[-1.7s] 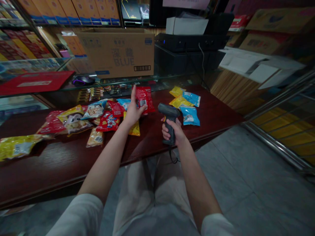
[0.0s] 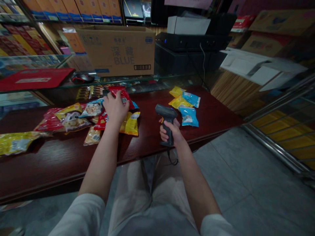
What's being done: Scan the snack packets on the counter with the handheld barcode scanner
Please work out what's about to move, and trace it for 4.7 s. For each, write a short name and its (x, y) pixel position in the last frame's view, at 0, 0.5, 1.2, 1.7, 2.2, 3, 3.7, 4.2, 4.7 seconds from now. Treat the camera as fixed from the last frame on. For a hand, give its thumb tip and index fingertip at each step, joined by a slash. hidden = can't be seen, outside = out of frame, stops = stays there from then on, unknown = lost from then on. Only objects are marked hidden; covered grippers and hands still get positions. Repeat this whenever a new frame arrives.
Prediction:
black handheld barcode scanner: (167, 121) (175, 118) (207, 119) (205, 118) (172, 120) (170, 122) (190, 118) (205, 115) (202, 111)
yellow snack packet: (180, 103) (180, 103) (186, 101) (175, 93) (145, 100) (147, 102) (144, 104) stops
blue snack packet: (189, 117) (189, 117) (189, 117) (189, 117) (189, 117) (189, 117) (189, 117) (189, 117) (185, 111)
left hand: (128, 101)/(120, 89) (143, 110)/(139, 102) (182, 104)/(172, 97) (172, 97)/(163, 92) (144, 101)/(140, 98) (146, 102)/(143, 98) (129, 100)/(127, 89) (143, 108)/(144, 101) (181, 110)/(173, 111)
right hand: (163, 121)/(160, 121) (172, 119)/(169, 119) (206, 117)/(201, 118) (202, 116)/(198, 117) (167, 120)/(165, 119) (164, 120)/(164, 121) (185, 119)/(181, 117) (202, 113)/(198, 114) (199, 108)/(195, 110)

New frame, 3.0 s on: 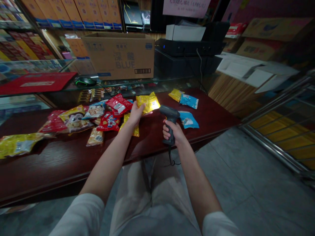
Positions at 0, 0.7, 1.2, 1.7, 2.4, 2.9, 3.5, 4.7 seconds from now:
black handheld barcode scanner: (170, 122) (189, 119) (203, 116) (200, 112) (197, 115) (180, 118) (180, 118) (203, 102)
blue snack packet: (188, 120) (188, 120) (188, 120) (185, 112) (170, 97) (157, 96) (158, 97) (141, 101)
left hand: (146, 103)/(144, 100) (130, 102)/(129, 91) (144, 109)/(145, 103) (180, 112)/(173, 113) (169, 106)/(164, 94) (156, 105)/(157, 97) (156, 106)/(158, 96) (139, 100)/(140, 93)
right hand: (164, 120)/(164, 122) (185, 119)/(181, 118) (200, 114)/(197, 114) (198, 109)/(193, 111) (194, 113)/(190, 113) (177, 116)/(173, 116) (177, 117)/(173, 118) (201, 98)/(197, 100)

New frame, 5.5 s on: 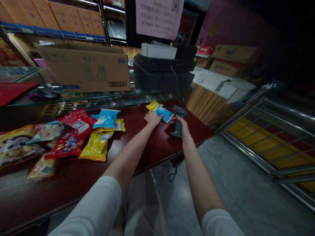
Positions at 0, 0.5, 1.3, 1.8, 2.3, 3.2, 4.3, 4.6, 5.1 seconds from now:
black handheld barcode scanner: (179, 120) (181, 119) (150, 142) (149, 143) (157, 135) (172, 121) (167, 124) (167, 126) (156, 138)
blue snack packet: (165, 114) (147, 115) (123, 124) (125, 124) (103, 120) (87, 131) stops
yellow snack packet: (153, 106) (153, 106) (153, 106) (153, 106) (153, 106) (153, 106) (145, 121) (139, 126) (131, 120)
left hand: (163, 115)/(155, 113) (145, 115)/(140, 110) (121, 119)/(120, 111) (120, 120)/(121, 110) (94, 115)/(88, 104) (143, 111)/(143, 109) (143, 117)/(143, 116) (138, 124)/(140, 121) (130, 120)/(133, 113)
right hand: (176, 115)/(174, 118) (179, 115)/(175, 117) (144, 141)/(143, 141) (143, 143)/(144, 143) (152, 134)/(149, 130) (170, 118)/(167, 119) (165, 122)/(161, 124) (164, 124)/(159, 125) (153, 137)/(151, 136)

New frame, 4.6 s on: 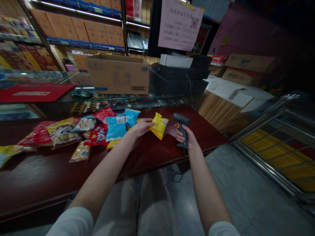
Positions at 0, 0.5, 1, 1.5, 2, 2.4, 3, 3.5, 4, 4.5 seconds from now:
black handheld barcode scanner: (182, 127) (173, 137) (173, 138) (174, 139) (173, 139) (171, 134) (157, 128) (120, 115) (110, 120) (113, 121)
yellow snack packet: (159, 125) (155, 118) (155, 119) (143, 115) (126, 115) (116, 115) (116, 115) (116, 115) (120, 116) (123, 117)
left hand: (155, 124)/(157, 122) (149, 120)/(152, 113) (149, 121)/(152, 114) (138, 115)/(141, 107) (129, 111)/(126, 108) (152, 120)/(152, 119) (163, 127)/(162, 128) (114, 111)/(130, 113) (104, 112)/(115, 128) (109, 114)/(118, 128)
right hand: (180, 126)/(175, 126) (170, 136)/(168, 135) (170, 137)/(169, 138) (171, 137)/(168, 135) (171, 137)/(168, 135) (174, 137)/(172, 137) (155, 136)/(162, 131) (150, 122)/(154, 119) unknown

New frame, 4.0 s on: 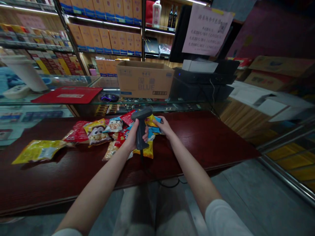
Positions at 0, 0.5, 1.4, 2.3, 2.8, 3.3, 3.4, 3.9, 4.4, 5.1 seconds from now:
black handheld barcode scanner: (141, 125) (144, 125) (166, 132) (166, 130) (153, 122) (151, 119) (151, 120) (159, 127) (162, 129) (163, 130)
blue snack packet: (155, 130) (155, 130) (155, 130) (155, 130) (155, 130) (165, 126) (167, 124) (185, 118) (187, 119) (187, 120)
yellow snack packet: (160, 123) (158, 122) (186, 117) (185, 118) (195, 122) (201, 123) stops
left hand: (138, 116)/(145, 132) (142, 119)/(147, 132) (169, 124)/(172, 133) (168, 122)/(171, 131) (153, 111)/(159, 120) (149, 110)/(156, 121) (149, 110)/(156, 121) (159, 118)/(166, 127) (162, 120)/(167, 129) (165, 122)/(169, 132)

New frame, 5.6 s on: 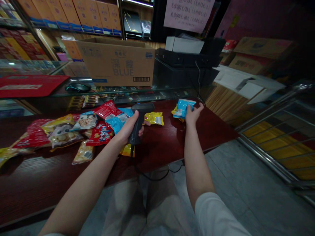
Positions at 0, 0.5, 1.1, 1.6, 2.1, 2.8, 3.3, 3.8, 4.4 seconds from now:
black handheld barcode scanner: (139, 118) (135, 118) (137, 116) (142, 121) (143, 122) (132, 118) (125, 114) (116, 106) (130, 112)
yellow snack packet: (154, 119) (154, 119) (177, 99) (165, 103) (163, 105) (169, 113) (170, 115) stops
blue snack packet: (184, 108) (186, 124) stops
blue snack packet: (118, 121) (118, 121) (118, 121) (118, 121) (118, 121) (118, 121) (118, 121) (123, 132) (154, 109)
left hand: (140, 107)/(146, 118) (134, 106)/(142, 116) (137, 106)/(144, 116) (144, 111)/(149, 121) (145, 113)/(149, 123) (134, 104)/(137, 111) (126, 101)/(129, 111) (109, 96)/(123, 110) (128, 103)/(136, 114)
right hand: (188, 105)/(198, 102) (160, 113)/(162, 109) (172, 104)/(179, 106) (169, 106)/(171, 102) (167, 108)/(168, 105) (173, 108)/(175, 104) (180, 117)/(182, 112) (128, 126)/(131, 121) (154, 110)/(161, 105)

